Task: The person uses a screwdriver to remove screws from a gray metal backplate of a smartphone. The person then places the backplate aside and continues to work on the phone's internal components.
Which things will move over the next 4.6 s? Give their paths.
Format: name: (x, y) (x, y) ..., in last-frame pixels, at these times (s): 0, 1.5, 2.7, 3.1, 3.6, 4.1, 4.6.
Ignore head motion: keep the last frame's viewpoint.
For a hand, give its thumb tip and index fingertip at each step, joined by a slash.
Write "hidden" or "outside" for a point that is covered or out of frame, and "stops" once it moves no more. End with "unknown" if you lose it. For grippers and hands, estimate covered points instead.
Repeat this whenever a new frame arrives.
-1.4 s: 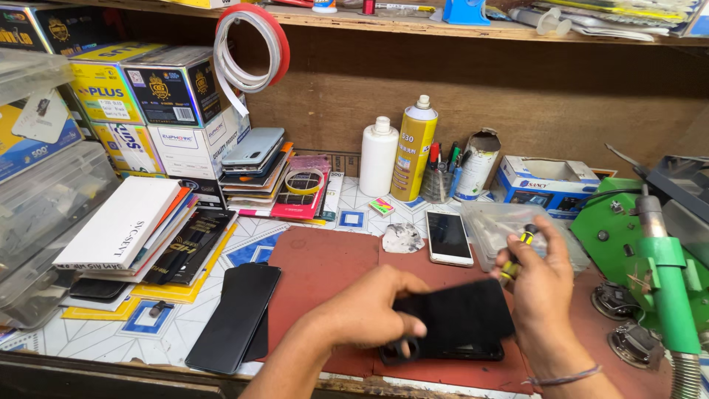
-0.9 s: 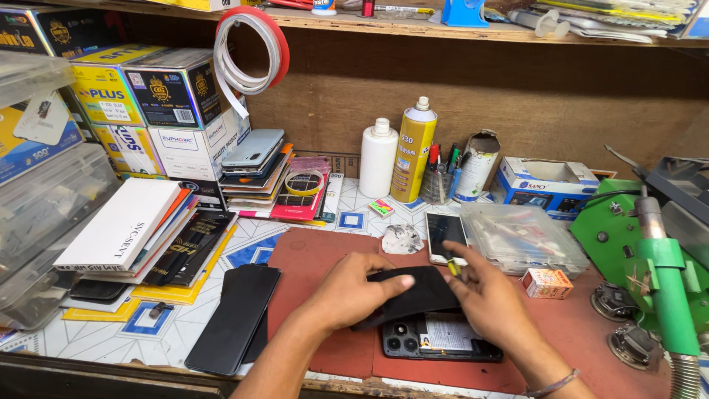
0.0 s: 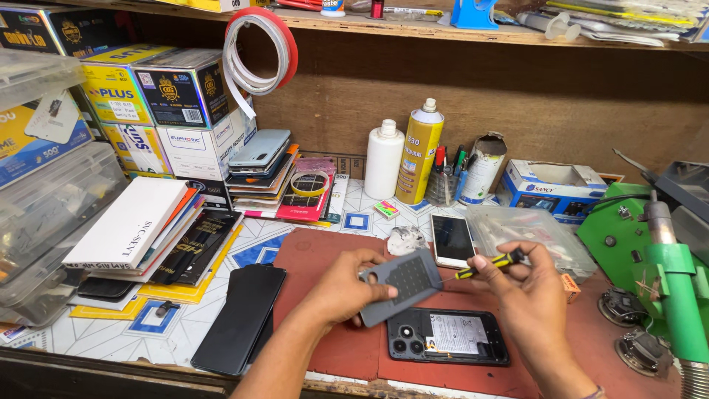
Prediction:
gray phone back cover: (399, 286) (401, 270) stops
yellow and black screwdriver: (490, 264) (437, 304) (434, 308) (437, 303) (435, 309) stops
left hand: (391, 296)/(386, 270) (393, 280)/(385, 254) (392, 283)/(376, 256) stops
right hand: (481, 260)/(498, 248) (436, 308)/(425, 292) (436, 312)/(425, 300) (439, 307)/(430, 296) (435, 313)/(423, 302) stops

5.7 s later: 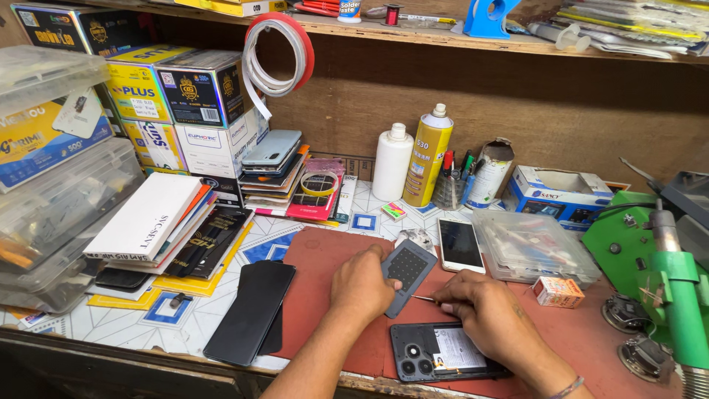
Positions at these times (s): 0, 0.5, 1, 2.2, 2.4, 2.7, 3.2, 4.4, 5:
gray phone back cover: (404, 274) (391, 286) (389, 286) (370, 286) stops
yellow and black screwdriver: (445, 303) (451, 302) (460, 304) (449, 311) stops
left hand: (398, 285)/(382, 260) (378, 282)/(379, 263) (372, 278)/(375, 262) (403, 310)/(400, 276) stops
right hand: (447, 306)/(435, 295) (452, 305)/(443, 292) (457, 306)/(452, 295) (451, 316)/(442, 305) (453, 314)/(443, 302) (448, 319)/(440, 313) (452, 314)/(442, 306) (451, 315)/(442, 307) (454, 312)/(446, 303)

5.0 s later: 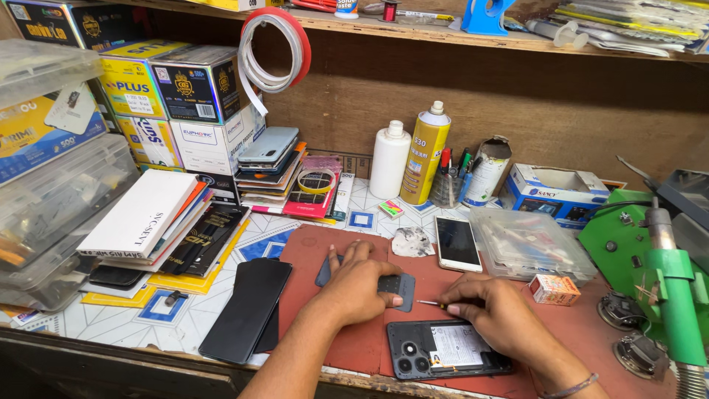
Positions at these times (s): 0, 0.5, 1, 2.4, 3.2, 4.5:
gray phone back cover: (368, 285) (366, 278) (369, 278) (369, 277) (370, 276) (363, 271)
left hand: (397, 308)/(397, 276) (414, 316)/(385, 262) (405, 321)/(385, 268) (401, 322)/(395, 275) (400, 323)/(394, 277) (380, 317)/(399, 286)

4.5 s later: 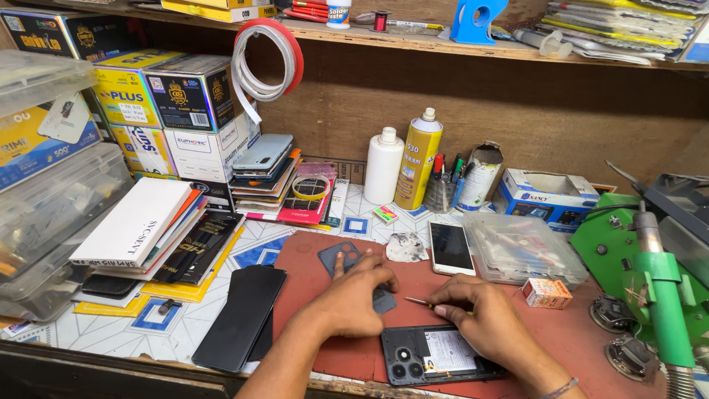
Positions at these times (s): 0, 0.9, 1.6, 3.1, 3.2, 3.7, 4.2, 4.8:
gray phone back cover: (358, 277) (369, 283) stops
left hand: (376, 323)/(394, 292) (391, 293)/(370, 260) (392, 292)/(373, 258) stops
right hand: (438, 311)/(430, 300) (433, 320)/(427, 315) (437, 314)/(427, 303) (434, 321)/(425, 316) stops

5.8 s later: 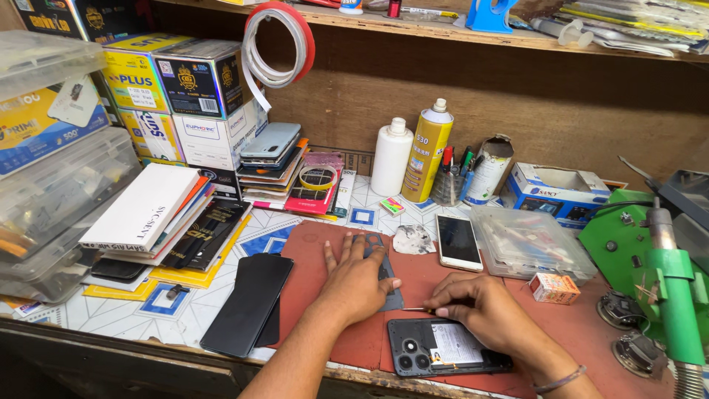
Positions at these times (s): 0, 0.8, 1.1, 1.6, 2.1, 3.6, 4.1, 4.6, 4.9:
gray phone back cover: (378, 274) (375, 273) (377, 273) (386, 279) (390, 279) (394, 273) stops
yellow and black screwdriver: (435, 310) (434, 299) (438, 295) (436, 301) (438, 310) (433, 310) stops
left hand: (397, 284)/(379, 247) (392, 288)/(394, 261) (397, 276)/(395, 255) (395, 276)/(385, 246) (384, 322)/(400, 274) (384, 309)/(405, 277) stops
right hand: (440, 314)/(432, 311) (440, 302)/(428, 291) (442, 298)/(433, 290) (439, 304)/(430, 293) (443, 314)/(434, 306) (440, 315)/(429, 309) (439, 314)/(427, 308) (440, 311)/(430, 306) (435, 315)/(424, 308)

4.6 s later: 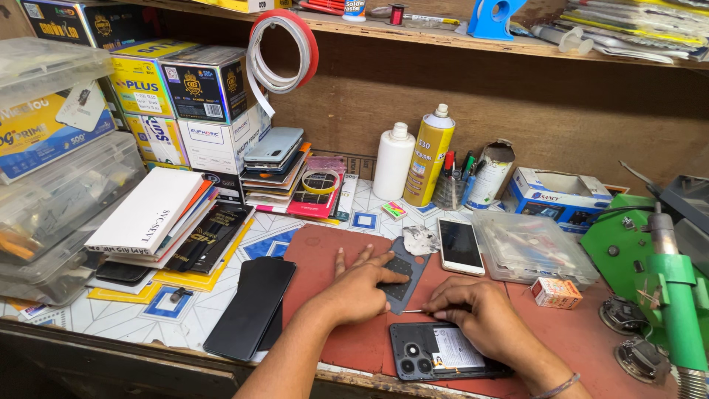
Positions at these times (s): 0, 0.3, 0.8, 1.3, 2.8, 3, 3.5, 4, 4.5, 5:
yellow and black screwdriver: (435, 311) (431, 315) (435, 310) (440, 307) (438, 307) (441, 304) (447, 304) (451, 303) (454, 304) (456, 299)
left hand: (387, 312)/(407, 281) (386, 311)/(407, 281) (386, 311)/(407, 281) (386, 309)/(407, 282) (398, 318)/(402, 284) (398, 317)/(402, 282) (383, 318)/(397, 289) (395, 310)/(408, 287) (397, 307)/(408, 288) (402, 304)/(409, 290)
right hand: (442, 316)/(431, 311) (437, 319)/(426, 312) (439, 315)/(429, 307) (448, 311)/(435, 302) (442, 312)/(432, 302) (447, 309)/(435, 298) (444, 305)/(436, 298) (452, 304)/(443, 291) (455, 303)/(451, 293) (457, 299)/(455, 290)

